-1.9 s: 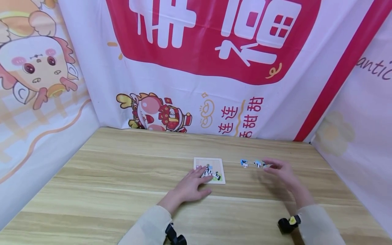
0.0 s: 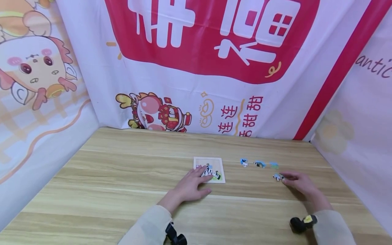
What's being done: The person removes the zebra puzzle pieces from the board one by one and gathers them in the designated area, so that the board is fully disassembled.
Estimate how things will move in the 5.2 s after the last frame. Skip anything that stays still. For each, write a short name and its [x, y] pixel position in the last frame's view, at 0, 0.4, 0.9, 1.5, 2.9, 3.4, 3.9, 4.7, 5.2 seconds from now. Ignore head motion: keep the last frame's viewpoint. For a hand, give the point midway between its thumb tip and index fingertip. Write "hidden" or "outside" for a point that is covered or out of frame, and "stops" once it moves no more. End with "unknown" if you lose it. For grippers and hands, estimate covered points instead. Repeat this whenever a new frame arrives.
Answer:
right hand: [277, 176] [277, 177] [279, 173] [255, 161] [207, 166] [206, 167] [205, 168] [205, 167] [206, 165]

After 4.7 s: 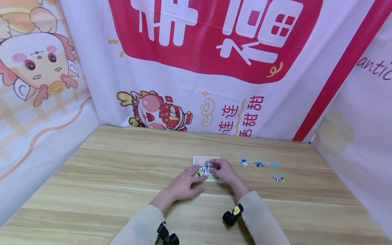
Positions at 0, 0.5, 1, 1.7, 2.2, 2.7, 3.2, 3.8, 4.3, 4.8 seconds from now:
zebra puzzle piece with striped body: [208, 167] [209, 165] [218, 160] [248, 163] [263, 167] [267, 172] [265, 174] stops
right hand: [206, 165] [207, 163] [217, 159] [247, 162] [262, 166] [266, 171] [264, 173] [262, 173] [261, 173] [262, 169]

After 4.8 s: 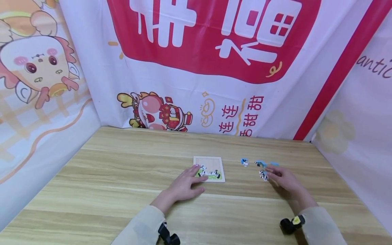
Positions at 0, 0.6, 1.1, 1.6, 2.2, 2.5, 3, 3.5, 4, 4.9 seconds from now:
zebra puzzle piece with pink muzzle: [202, 167] [202, 167] [202, 167] [202, 167] [202, 167] [199, 167] [200, 166] [200, 166] [201, 165] [232, 161]
right hand: [263, 169] [263, 164] [237, 156] [213, 159] [200, 167] [199, 168] [199, 167] [200, 167] [200, 165] [231, 160]

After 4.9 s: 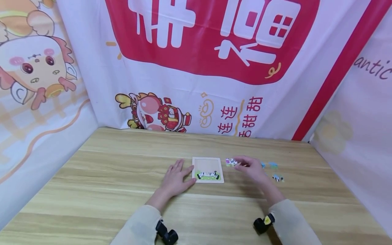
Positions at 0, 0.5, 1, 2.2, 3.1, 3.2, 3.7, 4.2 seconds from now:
zebra puzzle piece with pink muzzle: [231, 162] [248, 165] [249, 172] stops
right hand: [230, 161] [248, 165] [248, 171] [246, 172] [246, 171] [245, 170] [225, 171] [215, 176]

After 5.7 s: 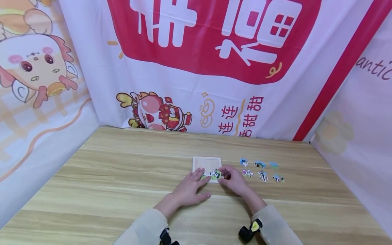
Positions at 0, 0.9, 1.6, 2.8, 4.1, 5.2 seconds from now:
zebra puzzle corner piece with hoof and grass: [216, 174] [230, 169] [262, 173] [286, 190] [284, 191] hidden
right hand: [215, 175] [228, 169] [260, 171] [284, 190] [283, 191] [251, 167]

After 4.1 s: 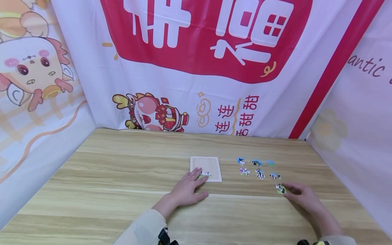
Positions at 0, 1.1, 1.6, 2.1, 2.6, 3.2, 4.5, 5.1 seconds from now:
zebra puzzle piece with belly and grass: [206, 174] [206, 174] [206, 174] [206, 174] [205, 175] [206, 174] [208, 173] [230, 172]
right hand: [279, 188] [248, 165] [220, 166] [206, 173] [204, 175] [204, 175] [207, 172] [228, 171]

